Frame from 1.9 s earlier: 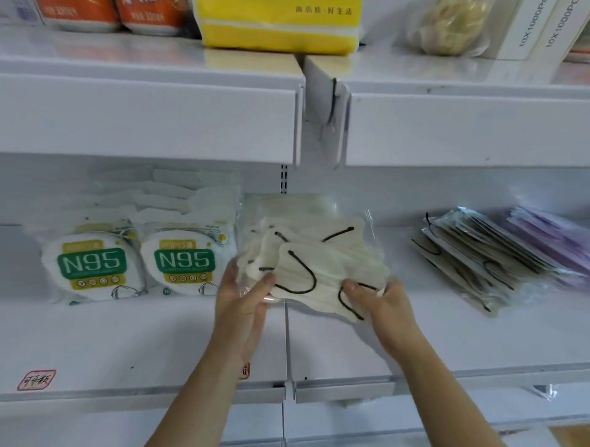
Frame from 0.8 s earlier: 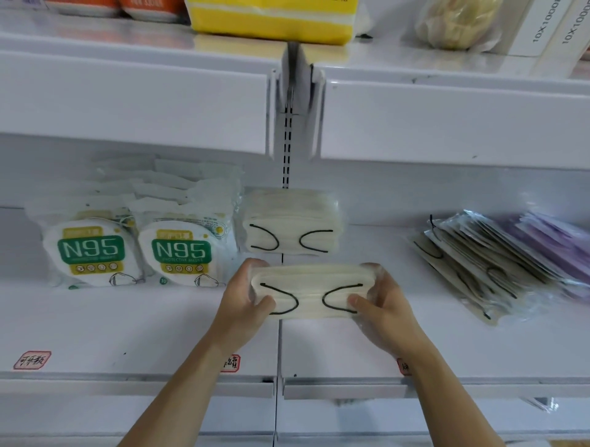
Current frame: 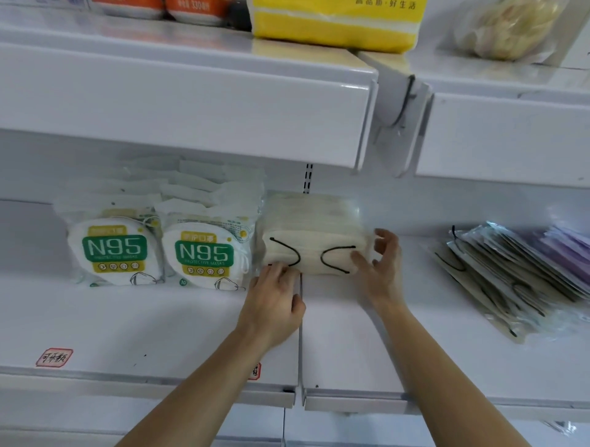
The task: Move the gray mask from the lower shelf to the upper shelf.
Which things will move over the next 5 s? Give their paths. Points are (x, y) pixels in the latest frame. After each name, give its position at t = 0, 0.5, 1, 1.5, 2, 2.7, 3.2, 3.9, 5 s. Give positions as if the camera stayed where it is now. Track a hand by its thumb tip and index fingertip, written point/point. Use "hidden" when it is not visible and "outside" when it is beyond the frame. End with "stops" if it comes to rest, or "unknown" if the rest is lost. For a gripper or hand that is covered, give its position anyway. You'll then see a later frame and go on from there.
bundle of gray masks: (496, 283) (496, 283) (496, 283) (496, 283) (519, 272) (496, 286) (456, 297) (520, 298) (512, 281)
left hand: (292, 300)/(294, 281) (292, 299)/(291, 289) (290, 299)/(291, 287) (479, 334)/(445, 295) (532, 271)/(525, 266) (498, 292)/(488, 284) (464, 313)/(452, 300) (523, 307)/(504, 302) (464, 309)/(446, 283)
right hand: (353, 254)/(371, 232) (371, 216)/(354, 221) (385, 214)/(366, 218) (555, 304)/(558, 282) (560, 298)/(550, 288) (559, 301)/(555, 288) (543, 290)/(517, 278) (557, 293)/(567, 287) (540, 304)/(541, 279)

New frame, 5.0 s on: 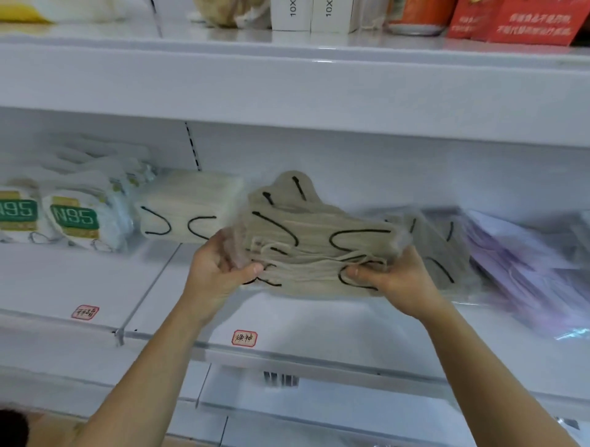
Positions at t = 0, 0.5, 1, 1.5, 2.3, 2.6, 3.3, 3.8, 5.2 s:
bundle of gray masks: (315, 247) (314, 264) (312, 286) (313, 284) (289, 260) (282, 265) (272, 273) (275, 264) (281, 204)
left hand: (267, 271)/(250, 246) (272, 297)/(262, 244) (275, 304)/(269, 246) (285, 294)/(253, 219) (250, 267)/(249, 238) (241, 268)/(242, 240) (227, 277)/(228, 248) (233, 265)/(233, 246) (292, 251)/(291, 241)
right hand: (350, 271)/(353, 248) (350, 286)/(355, 263) (347, 291)/(358, 254) (352, 289)/(350, 266) (323, 281)/(337, 249) (318, 290)/(331, 260) (317, 296)/(327, 266) (319, 292)/(325, 271) (396, 268)/(397, 242)

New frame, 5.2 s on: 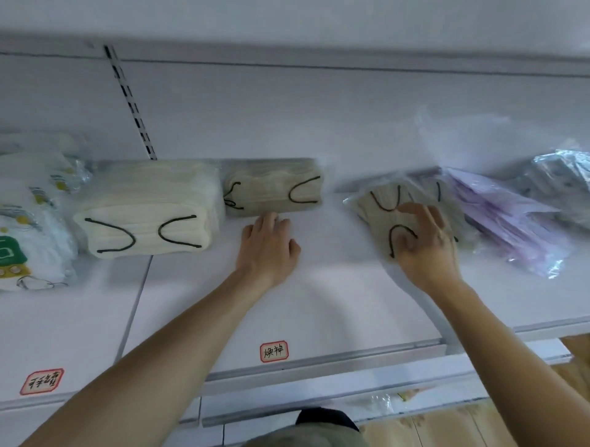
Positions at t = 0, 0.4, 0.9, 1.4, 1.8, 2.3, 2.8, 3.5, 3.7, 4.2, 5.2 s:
bundle of gray masks: (410, 214) (410, 214) (417, 204) (385, 218) (330, 230) (312, 226) (285, 235) (260, 228) (271, 212) (299, 248) (293, 268)
left hand: (292, 239)/(285, 227) (410, 252)/(392, 229) (436, 208)/(405, 215) (386, 235)/(384, 227) (338, 250)/(340, 239) (302, 258)/(296, 235) (297, 255)/(303, 240) (282, 257)/(283, 240) (257, 259)/(249, 230) (255, 294)/(236, 237) (251, 304)/(236, 244)
right hand: (406, 237)/(404, 211) (422, 241)/(430, 227) (458, 244)/(453, 219) (451, 237)/(450, 222) (431, 249)/(421, 231) (381, 236)/(383, 218) (351, 228)/(336, 219) (310, 271)/(323, 248) (314, 264)/(334, 228) (338, 277)/(353, 220) (335, 287)/(342, 236)

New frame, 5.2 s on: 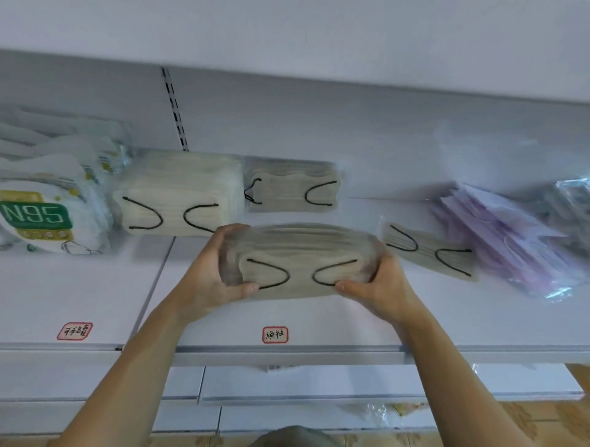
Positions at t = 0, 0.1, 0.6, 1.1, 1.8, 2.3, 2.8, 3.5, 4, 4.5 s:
bundle of gray masks: (300, 262) (300, 258) (303, 252) (301, 249) (297, 252) (286, 284) (307, 296) (294, 272) (293, 267) (312, 223)
left hand: (258, 289)/(250, 233) (258, 284)/(251, 232) (258, 268)/(253, 221) (258, 267)/(253, 225) (252, 266)/(229, 201) (280, 249)/(298, 242) (287, 252)/(304, 247) (262, 254)/(271, 239) (246, 209)/(265, 220) (280, 255)/(235, 185)
right hand: (337, 283)/(349, 237) (337, 281)/(347, 240) (335, 275)/(345, 239) (333, 273)/(343, 241) (332, 271)/(342, 234) (331, 260)/(330, 234) (341, 253)/(327, 235) (340, 269)/(333, 243) (338, 264)/(331, 237) (349, 237)/(353, 217)

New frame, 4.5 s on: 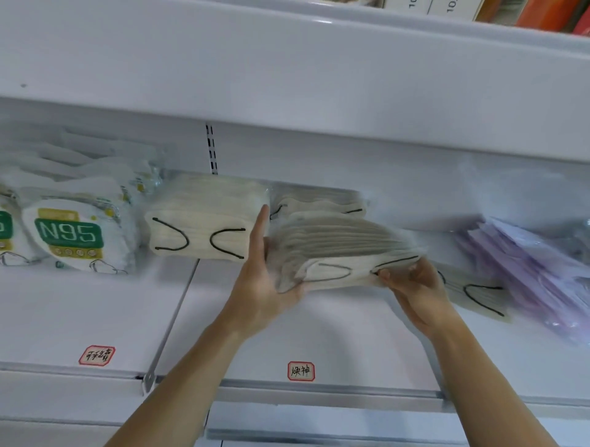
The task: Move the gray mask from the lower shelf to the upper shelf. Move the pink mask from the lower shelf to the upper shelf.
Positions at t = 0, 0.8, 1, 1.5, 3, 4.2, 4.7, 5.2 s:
bundle of gray masks: (341, 253) (332, 304) (332, 304) (339, 247) (319, 218) stops
single wrapped gray mask: (468, 292) (468, 292) (468, 292) (468, 292) (468, 292) (387, 284) (326, 244) (318, 242)
left hand: (309, 285)/(268, 212) (264, 249)/(283, 258) (265, 253)/(286, 255) (269, 267)/(281, 266) (292, 253)/(292, 247) (335, 275)/(335, 247) (267, 262)/(270, 260) (281, 287)/(289, 269)
right hand: (378, 269)/(380, 247) (373, 302)/(363, 276) (372, 305)/(365, 276) (369, 261)/(374, 239) (393, 200)/(361, 207) (415, 283)/(421, 276) (358, 248)/(378, 253) (364, 243)/(388, 235)

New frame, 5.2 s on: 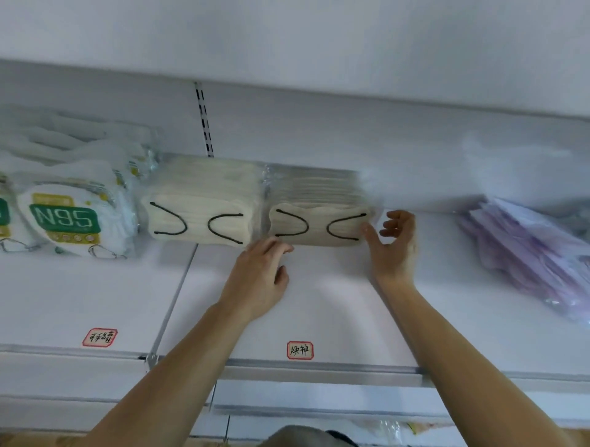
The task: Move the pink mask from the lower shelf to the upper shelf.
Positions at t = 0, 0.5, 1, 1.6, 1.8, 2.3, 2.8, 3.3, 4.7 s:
bundle of pink masks: (530, 252) (530, 252) (530, 252) (552, 240) (558, 238) (506, 243) (502, 233) (478, 226) (432, 276)
left hand: (280, 270)/(288, 252) (348, 299)/(362, 287) (518, 286)/(501, 273) (540, 205)/(521, 212) (542, 222)/(526, 219) (496, 239)/(472, 231) (506, 249)/(470, 235) (442, 270)/(430, 243) (412, 288)/(404, 255)
right hand: (364, 225)/(388, 217) (442, 267)/(450, 250) (576, 258)/outside (579, 268)/(557, 250) (589, 270)/(569, 246) outside (547, 271)/(553, 232) (531, 243)/(543, 201) (462, 291)/(479, 247)

